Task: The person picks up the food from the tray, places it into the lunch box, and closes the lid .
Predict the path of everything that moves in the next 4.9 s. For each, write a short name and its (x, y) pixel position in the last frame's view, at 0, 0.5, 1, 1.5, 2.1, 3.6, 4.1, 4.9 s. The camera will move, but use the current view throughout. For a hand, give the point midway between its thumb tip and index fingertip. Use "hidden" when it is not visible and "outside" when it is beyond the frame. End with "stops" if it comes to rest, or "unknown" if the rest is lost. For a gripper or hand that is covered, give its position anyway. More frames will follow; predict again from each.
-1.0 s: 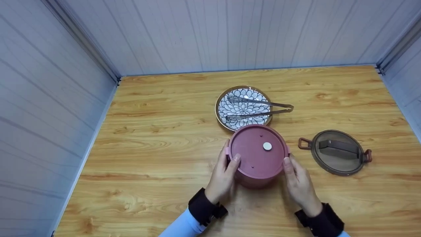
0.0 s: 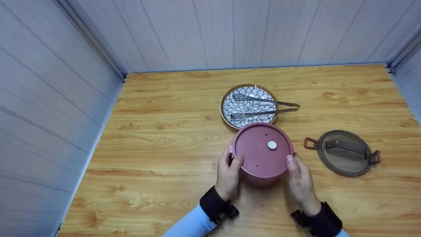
smoky transparent lid with handle and red clasps: (345, 153) (345, 153) (345, 153) (345, 153) (345, 153) (338, 132) (297, 132) (261, 148)
left hand: (237, 144) (238, 143) (239, 143) (238, 142) (242, 142) (245, 149) stops
right hand: (286, 151) (285, 151) (284, 153) (285, 152) (342, 133) (341, 120) (300, 118) (256, 138)

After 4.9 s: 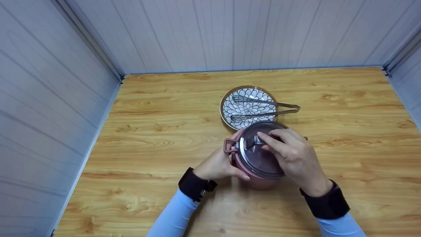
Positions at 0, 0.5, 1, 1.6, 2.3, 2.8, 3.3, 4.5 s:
left hand: (246, 151) (248, 151) (247, 152) (247, 152) (231, 130) (241, 137) stops
right hand: (258, 138) (254, 141) (253, 140) (254, 141) (257, 141) (261, 140) (264, 138) (293, 140)

